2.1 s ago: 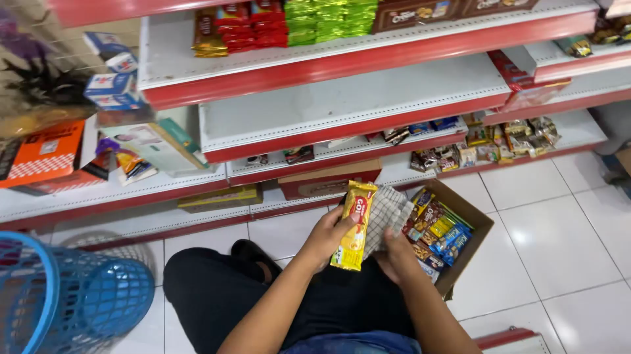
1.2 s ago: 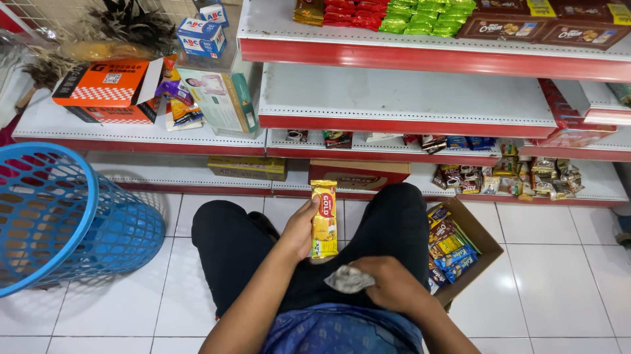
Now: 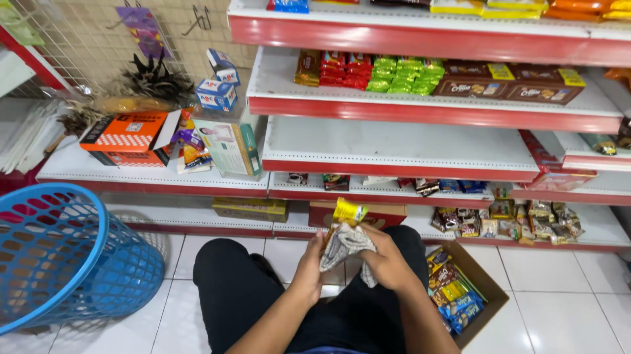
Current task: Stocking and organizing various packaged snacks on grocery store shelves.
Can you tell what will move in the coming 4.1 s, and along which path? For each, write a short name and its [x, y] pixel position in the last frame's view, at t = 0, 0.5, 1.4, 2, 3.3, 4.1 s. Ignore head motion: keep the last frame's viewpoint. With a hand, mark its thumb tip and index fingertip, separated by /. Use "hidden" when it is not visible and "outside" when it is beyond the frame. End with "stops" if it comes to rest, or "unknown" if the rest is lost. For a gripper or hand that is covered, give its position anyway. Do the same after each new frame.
yellow Gold biscuit pack: [344, 218] [303, 136] [301, 58] [301, 56] [310, 50] [310, 50]
checkered wiping cloth: [347, 248] [354, 158] [332, 132] [330, 132] [325, 212] [478, 246]
left hand: [317, 234]/[333, 232] [305, 165]/[303, 155] [297, 56]/[288, 53] [298, 56]/[294, 61] [319, 212]/[322, 204] [480, 256]/[464, 237]
right hand: [357, 253]/[344, 234] [370, 159]/[361, 134] [349, 140]/[343, 100] [348, 140]/[341, 100] [327, 214]/[324, 211] [477, 283]/[465, 278]

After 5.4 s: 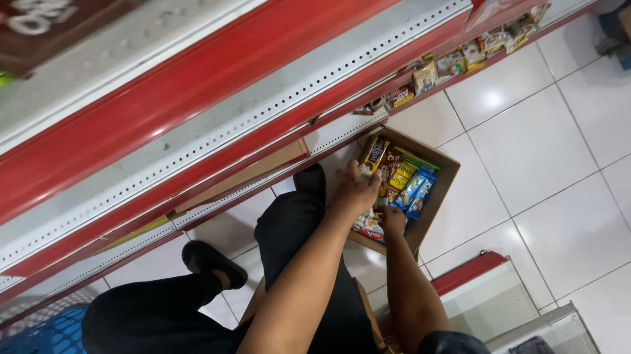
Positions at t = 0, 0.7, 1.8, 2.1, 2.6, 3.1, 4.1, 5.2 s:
checkered wiping cloth: [366, 172] [310, 259] outside outside outside outside outside outside
brown Cream biscuit pack: hidden [344, 311] outside [164, 340] outside [167, 331] [1, 300] outside
left hand: [379, 180]/[357, 161] [290, 255]/[298, 240] [114, 342]/[190, 311] [111, 329]/[145, 302] [134, 328]/[188, 308] [110, 305]/[135, 300] [60, 343]/[36, 308] outside
right hand: [382, 207]/[380, 209] [349, 255]/[348, 236] outside outside outside outside [62, 349]/outside [33, 247]/outside

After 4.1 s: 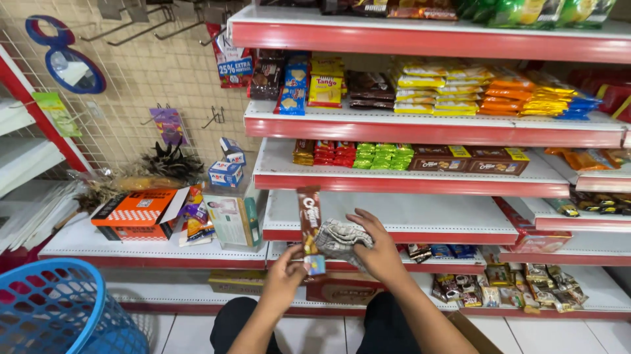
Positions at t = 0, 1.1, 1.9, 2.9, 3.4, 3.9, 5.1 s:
checkered wiping cloth: [343, 241] [327, 217] [326, 215] [300, 228] [312, 210] [308, 212] [303, 210]
brown Cream biscuit pack: [312, 231] [280, 144] [269, 150] [286, 172] [270, 155] [279, 151] [281, 148]
left hand: [310, 266]/[306, 247] [277, 149]/[274, 143] [283, 174]/[279, 157] [289, 197]/[282, 193] [270, 146]/[263, 146] [277, 138]/[268, 136] [283, 145]/[274, 133]
right hand: [359, 249]/[349, 216] [345, 218]/[331, 178] [344, 218]/[332, 180] [313, 225]/[290, 210] [329, 213]/[314, 176] [328, 217]/[313, 179] [324, 217]/[311, 177]

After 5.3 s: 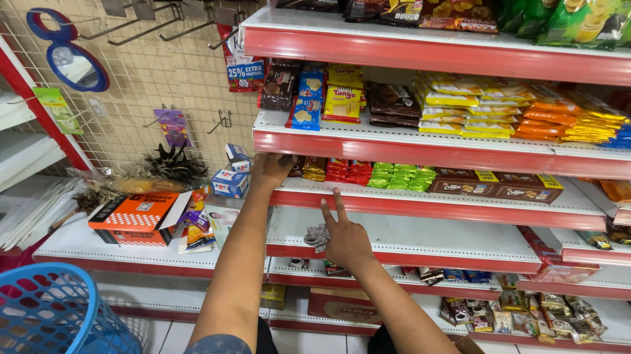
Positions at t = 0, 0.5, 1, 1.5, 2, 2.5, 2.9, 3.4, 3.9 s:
checkered wiping cloth: [317, 237] [320, 237] [389, 314] [480, 303] [492, 332] [502, 326] [492, 318] [461, 315] outside
left hand: [297, 159]/[287, 149] [288, 155]/[277, 149] [400, 337]/[382, 311] [496, 325]/[464, 299] [492, 334]/[466, 303] [501, 327]/[487, 300] [490, 321]/[494, 309] [470, 331]/[467, 331] outside
right hand: [338, 245]/[326, 200] [338, 251]/[334, 204] [397, 333]/[395, 316] outside/[510, 340] outside outside outside outside outside

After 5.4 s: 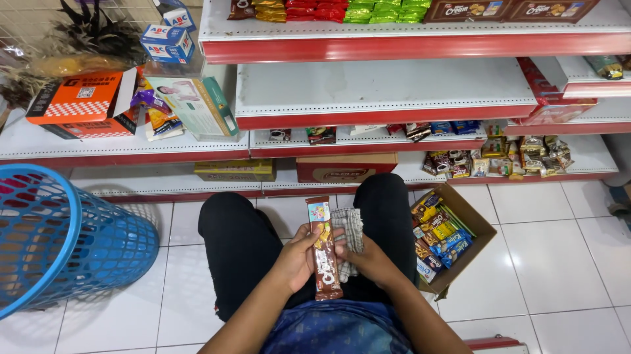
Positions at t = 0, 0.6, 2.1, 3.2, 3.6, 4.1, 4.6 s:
checkered wiping cloth: [347, 236] [320, 232] [327, 256] [357, 240] [368, 238] [364, 240] [367, 235]
brown Cream biscuit pack: [323, 248] [324, 241] [338, 210] [346, 197] [343, 194] [343, 196] [323, 211]
left hand: [316, 226]/[326, 223] [287, 202]/[331, 212] [315, 204]/[323, 193] [322, 220]/[328, 211] [318, 217]/[326, 209] [319, 220]/[326, 212] [291, 205]/[289, 188]
right hand: [338, 249]/[336, 237] [342, 248]/[320, 232] [345, 252]/[324, 230] [378, 247]/[352, 218] [385, 244]/[358, 215] [385, 247]/[355, 212] [385, 239]/[367, 214]

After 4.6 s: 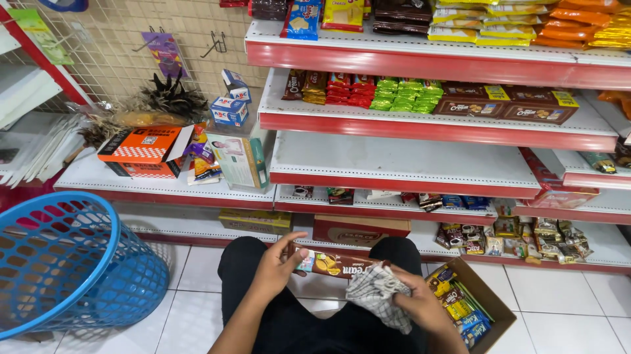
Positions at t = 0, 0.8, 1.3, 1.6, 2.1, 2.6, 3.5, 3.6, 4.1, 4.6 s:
checkered wiping cloth: [379, 294] [322, 239] [330, 157] [331, 153] [330, 148] [331, 145] [387, 218] [407, 245] [477, 263] [472, 249]
brown Cream biscuit pack: [337, 265] [298, 170] [273, 80] [279, 78] [280, 80] [281, 78] [273, 85] [273, 85] hidden hidden
left hand: [309, 254]/[309, 238] [312, 205]/[298, 175] [274, 85]/[268, 67] [276, 74]/[268, 61] [277, 78]/[274, 65] [277, 72]/[273, 64] [384, 227]/[375, 208] [415, 250]/[404, 230] [476, 264]/[474, 248] [477, 265]/[472, 261]
right hand: [396, 300]/[379, 273] [337, 250]/[320, 207] [344, 168]/[339, 122] [348, 163]/[341, 116] [343, 163]/[338, 115] [346, 160]/[339, 113] [392, 231]/[396, 218] [412, 262]/[410, 254] [457, 334]/[453, 333] [436, 299]/[433, 299]

